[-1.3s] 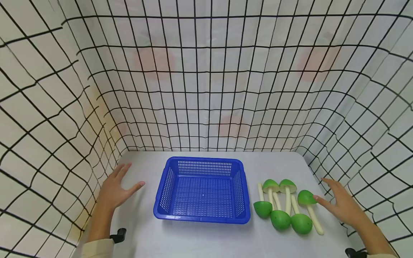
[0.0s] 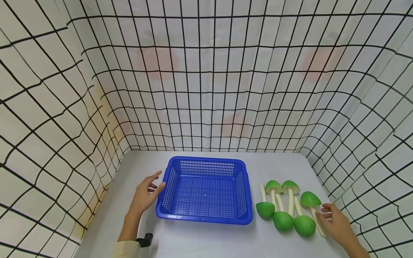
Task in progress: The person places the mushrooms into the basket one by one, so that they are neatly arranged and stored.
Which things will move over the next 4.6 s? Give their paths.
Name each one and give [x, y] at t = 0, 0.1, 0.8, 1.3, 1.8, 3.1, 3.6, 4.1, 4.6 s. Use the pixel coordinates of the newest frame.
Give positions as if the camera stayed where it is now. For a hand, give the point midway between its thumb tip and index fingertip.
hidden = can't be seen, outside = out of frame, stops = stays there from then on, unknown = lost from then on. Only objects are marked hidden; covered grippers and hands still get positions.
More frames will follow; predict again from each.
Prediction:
green-capped toy mushroom: [314, 211] [314, 211] [313, 211] [316, 208] [316, 197] [283, 181] [273, 178] [259, 176] [247, 174]
right hand: [321, 208] [320, 210] [316, 211] [319, 209] [317, 199] [287, 184] [276, 181] [261, 179] [249, 177]

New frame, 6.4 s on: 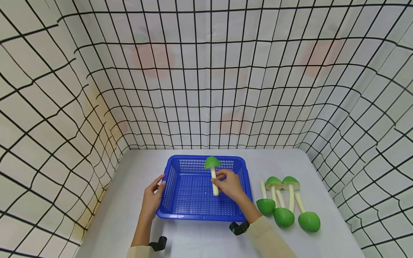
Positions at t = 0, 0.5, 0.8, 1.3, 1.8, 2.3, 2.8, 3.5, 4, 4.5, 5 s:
green-capped toy mushroom: [214, 173] [204, 176] [198, 178] [191, 182] [186, 183] [184, 185] [181, 188] stops
right hand: [216, 177] [207, 180] [201, 183] [194, 185] [189, 188] [187, 190] [185, 193] [189, 192] [197, 188] [205, 187] [217, 185]

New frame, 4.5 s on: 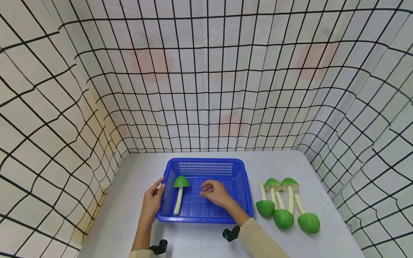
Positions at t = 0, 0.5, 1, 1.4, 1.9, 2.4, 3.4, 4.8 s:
right hand: [205, 189] [216, 187] [226, 182] [238, 176] [254, 174] [270, 176] [293, 181] [303, 196]

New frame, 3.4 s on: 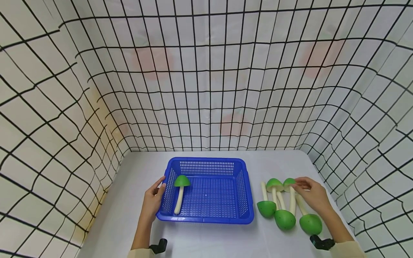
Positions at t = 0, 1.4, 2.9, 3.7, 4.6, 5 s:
green-capped toy mushroom: [307, 216] [307, 216] [310, 216] [307, 209] [291, 200] [285, 196]
right hand: [296, 182] [305, 197] [309, 200] [305, 192] [290, 182] [285, 178]

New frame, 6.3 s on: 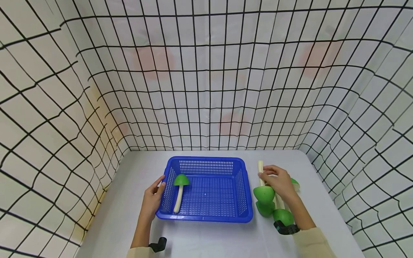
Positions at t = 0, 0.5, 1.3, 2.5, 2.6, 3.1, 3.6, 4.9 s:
green-capped toy mushroom: [263, 186] [255, 185] [242, 185] [223, 188] [222, 189] [214, 192] [207, 194] [196, 198]
right hand: [263, 171] [254, 169] [242, 170] [224, 174] [222, 175] [215, 178] [209, 180] [199, 186]

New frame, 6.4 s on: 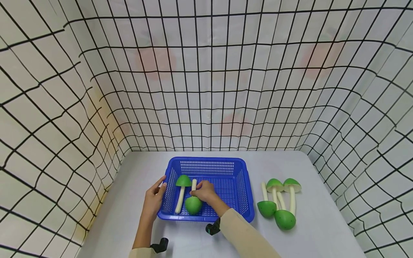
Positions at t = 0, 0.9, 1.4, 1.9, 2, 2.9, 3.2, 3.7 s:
right hand: [197, 191] [197, 189] [202, 186] [210, 184] [211, 184] [224, 183] [228, 181] [239, 177]

